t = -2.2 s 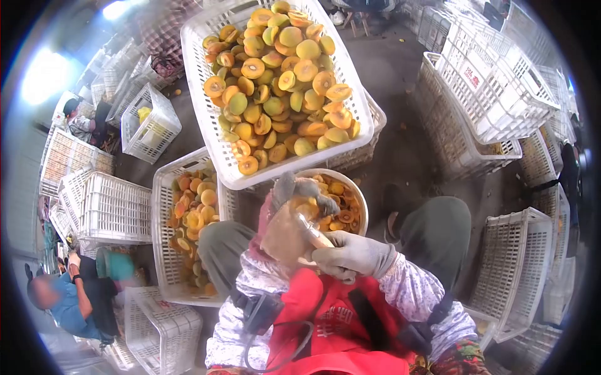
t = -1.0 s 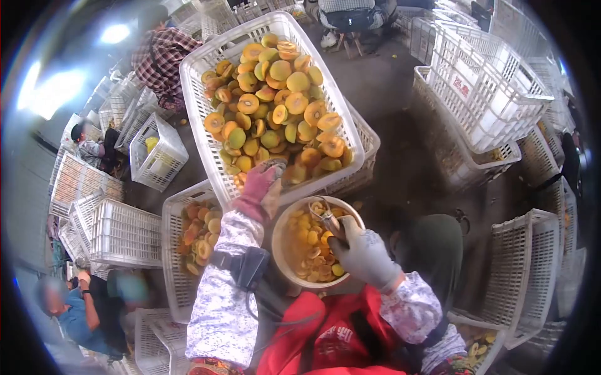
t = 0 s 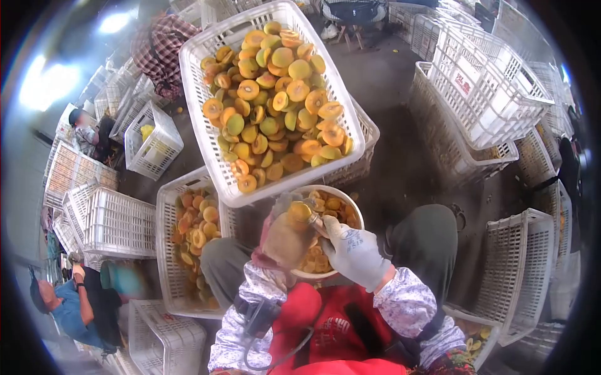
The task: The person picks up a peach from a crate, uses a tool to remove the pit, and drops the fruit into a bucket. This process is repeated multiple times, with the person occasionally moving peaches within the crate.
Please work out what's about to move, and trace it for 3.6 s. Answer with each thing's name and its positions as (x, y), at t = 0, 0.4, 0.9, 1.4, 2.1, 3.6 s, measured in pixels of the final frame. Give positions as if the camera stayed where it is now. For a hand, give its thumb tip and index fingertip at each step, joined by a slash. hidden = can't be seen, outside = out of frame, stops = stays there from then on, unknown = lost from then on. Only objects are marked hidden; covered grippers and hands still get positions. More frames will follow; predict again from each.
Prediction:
metal pitting tool with wooden handle: (318, 225) (316, 231) (320, 237) (316, 240) (318, 237) (308, 253)
greenish yellow peach half: (299, 215) (297, 215) (301, 220) (301, 225) (298, 228) (295, 233)
left hand: (312, 226)/(310, 208) (307, 221)/(309, 207) (301, 216)/(309, 201) (305, 221)/(310, 210) (284, 212)/(303, 207) (288, 214)/(301, 221)
right hand: (324, 239)/(327, 222) (320, 248)/(326, 234) (324, 254)/(328, 238) (318, 259)/(320, 242) (322, 255)/(324, 236) (305, 270)/(312, 276)

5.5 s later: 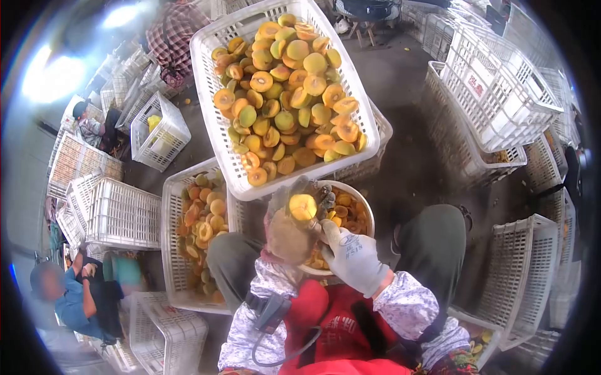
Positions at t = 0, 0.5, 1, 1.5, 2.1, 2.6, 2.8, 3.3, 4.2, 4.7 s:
metal pitting tool with wooden handle: (318, 227) (334, 224) (380, 199) (348, 202) (328, 230) (312, 243) (333, 239) (355, 226) (379, 212) (350, 216)
greenish yellow peach half: (302, 207) (250, 217) hidden hidden hidden hidden hidden hidden hidden hidden
orange peach half: (347, 130) (347, 130) (351, 129) (330, 173) (313, 206) (303, 216) (217, 202) hidden hidden hidden
yellow-orange peach half: (346, 105) (346, 105) (346, 105) (346, 105) (346, 105) (346, 105) (346, 105) (346, 105) (336, 94) (330, 199)
left hand: (317, 214)/(320, 194) (247, 213)/(254, 193) (340, 131)/(325, 119) (316, 172)/(323, 162) (294, 189)/(315, 187) (282, 190)/(298, 194) (204, 195)/(214, 181) (328, 142)/(323, 125) (351, 118)/(344, 101) (327, 210)/(323, 179)
right hand: (324, 242)/(327, 228) (336, 239)/(342, 224) (376, 219)/(382, 202) (351, 219)/(357, 198) (330, 242)/(330, 225) (307, 268)/(316, 275) (334, 254)/(342, 250) (358, 240)/(361, 231) (380, 231)/(384, 219) (351, 230)/(361, 221)

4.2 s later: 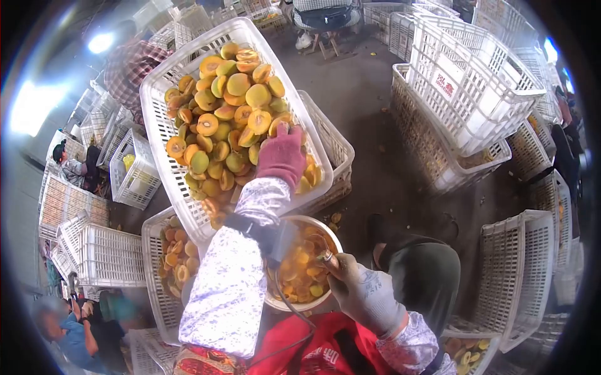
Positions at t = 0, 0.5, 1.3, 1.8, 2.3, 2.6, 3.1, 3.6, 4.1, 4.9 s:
metal pitting tool with wooden handle: (330, 259) (297, 267) (286, 276) (280, 289) (267, 288) (289, 284) (293, 271) (285, 242) (358, 226) (292, 281)
yellow-orange peach half: (281, 128) (273, 252) (265, 266) (263, 271) (239, 261) hidden hidden hidden hidden hidden
left hand: (300, 152)/(292, 133) (271, 264)/(267, 229) (242, 253)/(262, 245) (244, 253)/(264, 252) (227, 257)/(234, 244) (165, 253)/(162, 245) (228, 185)/(217, 176) (257, 231)/(254, 211) (330, 264)/(328, 242) (279, 278)/(269, 255)
right hand: (333, 278)/(335, 266) (300, 281)/(309, 271) (295, 291)/(297, 278) (276, 301)/(281, 296) (267, 309)/(275, 309) (296, 296)/(303, 284) (296, 286)/(302, 276) (282, 252)/(284, 249) (348, 243)/(346, 235) (301, 298)/(301, 282)

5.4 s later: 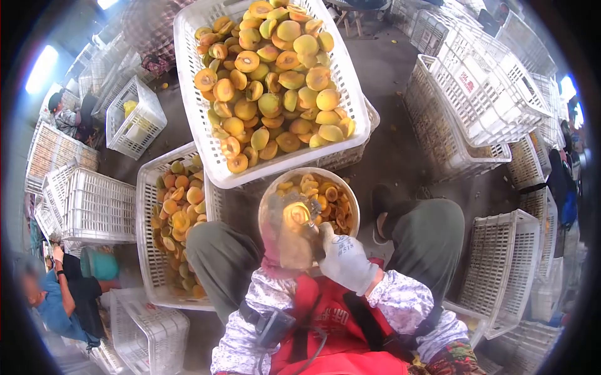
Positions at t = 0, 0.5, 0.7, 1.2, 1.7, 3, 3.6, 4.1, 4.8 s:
metal pitting tool with wooden handle: (314, 229) (313, 240) (297, 242) (297, 250) hidden (320, 204) (311, 212) (316, 224) (305, 238)
yellow-orange peach half: (206, 80) (206, 80) (206, 80) hidden hidden (272, 170) (295, 196) (298, 203) (298, 212)
left hand: (304, 212)/(293, 192) (296, 222)/(296, 211) (323, 232)/(304, 214) (275, 201)/(285, 195) (209, 172)/(205, 168) (269, 162)/(276, 151) (301, 197)/(307, 179) (297, 184)/(311, 183) (295, 193)/(307, 194)
right hand: (320, 254)/(325, 229) (302, 261)/(306, 247) (301, 261)/(310, 256) (298, 272)/(299, 276) (313, 228)/(310, 229) (321, 225)/(327, 202) (318, 238)/(322, 212) (316, 239)/(319, 225) (303, 256)/(307, 259)

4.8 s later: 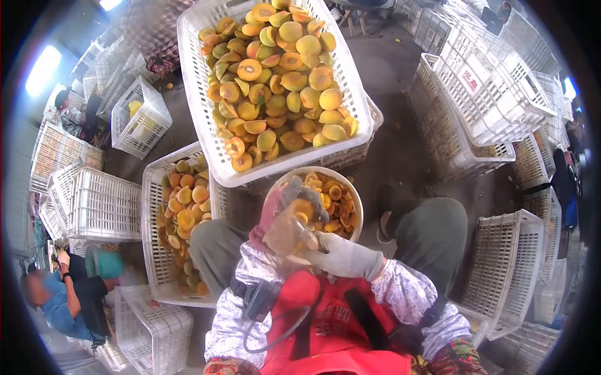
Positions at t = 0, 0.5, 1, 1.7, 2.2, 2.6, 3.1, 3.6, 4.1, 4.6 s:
metal pitting tool with wooden handle: (307, 236) (319, 229) (326, 215) (308, 205) (306, 218) (300, 237) (311, 237) (317, 222) (319, 205) (314, 218)
yellow peach half: hidden hidden hidden (294, 191) (294, 200) (293, 213) hidden hidden hidden hidden
orange peach half: hidden hidden hidden hidden hidden hidden (257, 130) (255, 129) (303, 193) (302, 201)
left hand: (298, 192)/(310, 193) (200, 173)/(192, 161) (273, 135)/(260, 127) (291, 184)/(295, 173) (283, 185)/(293, 182) (284, 188)/(304, 193) (207, 174)/(195, 155) (259, 136)/(253, 119) (315, 210)/(314, 191) (294, 189)/(306, 183)
right hand: (306, 254)/(309, 257) (328, 242)/(331, 232) (330, 231)/(334, 216) (316, 226)/(317, 200) (312, 235)/(316, 219) (297, 257)/(301, 259) (321, 249)/(321, 237) (320, 237)/(324, 223) (325, 226)/(328, 205) (323, 235)/(324, 213)

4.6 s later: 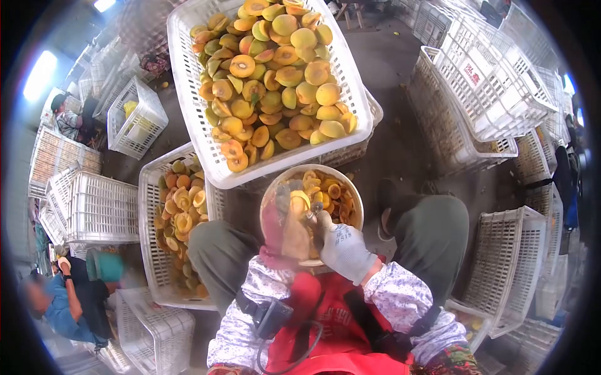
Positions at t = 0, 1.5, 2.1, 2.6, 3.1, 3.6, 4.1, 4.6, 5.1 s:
metal pitting tool with wooden handle: (313, 219) (311, 246) (324, 224) (336, 216) (340, 210) (330, 207) (342, 202) (300, 225) (312, 227)
orange peach half: (299, 203) (249, 196) hidden hidden hidden hidden hidden hidden hidden
orange peach half: hidden hidden hidden hidden (250, 143) (250, 143) (236, 136) (251, 215) (247, 214)
left hand: (290, 191)/(303, 184) (235, 188)/(239, 177) (267, 144)/(258, 132) (225, 134)/(232, 115) (218, 159)/(221, 137) (246, 156)/(244, 143) (261, 141)/(255, 122) (275, 201)/(283, 179) (262, 192)/(277, 179)
right hand: (322, 236)/(323, 213) (310, 262)/(316, 256) (326, 239)/(335, 226) (335, 233)/(343, 218) (343, 229)/(349, 214) (332, 226)/(337, 207) (340, 220)/(342, 201) (307, 241)/(303, 221) (316, 240)/(313, 222)

